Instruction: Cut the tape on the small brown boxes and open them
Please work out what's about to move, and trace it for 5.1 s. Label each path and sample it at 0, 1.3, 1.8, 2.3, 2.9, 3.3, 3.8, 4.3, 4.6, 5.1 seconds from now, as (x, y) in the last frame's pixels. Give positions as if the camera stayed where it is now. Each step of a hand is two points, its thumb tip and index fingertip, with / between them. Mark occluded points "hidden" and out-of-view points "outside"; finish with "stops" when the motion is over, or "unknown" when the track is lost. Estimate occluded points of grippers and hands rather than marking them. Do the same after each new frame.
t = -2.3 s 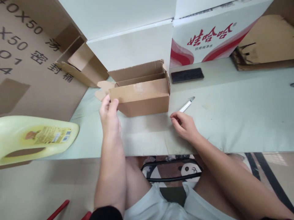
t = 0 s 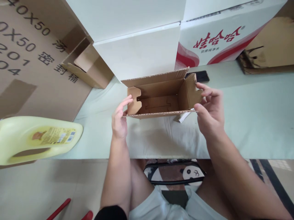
small brown taped box: (158, 98) (160, 112) (161, 112) (162, 113) (164, 112) (164, 111) (161, 103) (162, 85) (177, 92) (173, 103)
left hand: (120, 110)/(131, 101) (139, 116)/(123, 96) (138, 113)/(137, 110) (138, 113)/(140, 113) (156, 131)/(147, 104) (155, 131)/(146, 103) (139, 125)/(133, 100) (135, 108)/(153, 108) (154, 108)/(166, 113) (156, 115)/(155, 119)
right hand: (192, 105)/(199, 98) (184, 113)/(186, 92) (188, 114)/(184, 103) (189, 113)/(182, 110) (188, 113)/(182, 110) (192, 109)/(183, 102) (201, 102)/(193, 93) (198, 110)/(188, 91) (208, 106)/(194, 85) (188, 107)/(183, 95)

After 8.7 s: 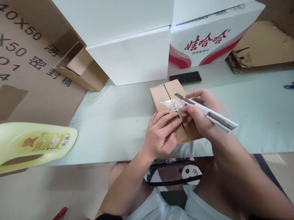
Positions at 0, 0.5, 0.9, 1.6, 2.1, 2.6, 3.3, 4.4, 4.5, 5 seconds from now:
white utility knife: (208, 112) (199, 114) (196, 114) (197, 116) (198, 116) (197, 117) (197, 117) (202, 120) (204, 120) (201, 119)
right hand: (184, 105)/(184, 98) (179, 108)/(178, 104) (177, 108)/(177, 106) (178, 109)/(178, 106) (179, 109)/(178, 106) (179, 112)/(179, 108) (180, 112)/(177, 107) (181, 115)/(181, 112) stops

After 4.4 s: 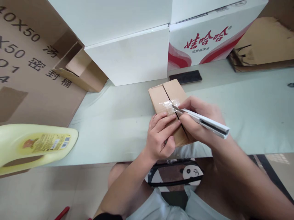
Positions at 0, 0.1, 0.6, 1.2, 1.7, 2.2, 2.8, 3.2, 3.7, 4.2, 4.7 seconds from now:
small brown taped box: (171, 112) (171, 112) (172, 112) (172, 112) (171, 112) (172, 112) (172, 112) (172, 112) (177, 113) stops
white utility knife: (202, 121) (205, 122) (201, 120) (204, 122) (205, 123) (207, 122) (211, 124) (215, 122) (236, 104) (189, 95) (193, 99)
right hand: (181, 116)/(181, 113) (182, 116)/(181, 113) (180, 115)/(180, 112) (182, 116)/(182, 115) (183, 117)/(182, 115) (183, 115)/(181, 114) (184, 117)/(183, 118) (188, 116)/(187, 117) (216, 98)/(223, 90) (189, 107)/(184, 100) (192, 103)/(191, 86)

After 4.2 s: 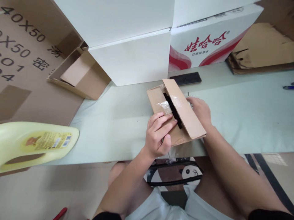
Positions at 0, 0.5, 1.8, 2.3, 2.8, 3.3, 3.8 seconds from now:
small brown taped box: (176, 112) (178, 112) (177, 107) (142, 96) (153, 101) (155, 103) (154, 98)
left hand: (170, 134)/(177, 122) (171, 134)/(180, 121) (164, 127)/(161, 120) (120, 109)/(115, 111) (134, 110)/(125, 108) (138, 116)/(135, 107) unknown
right hand: (188, 108)/(184, 100) (192, 103)/(190, 87) (194, 109)/(190, 94) (183, 102)/(177, 102) (181, 115)/(175, 97) (171, 118)/(175, 107) (174, 114)/(178, 112)

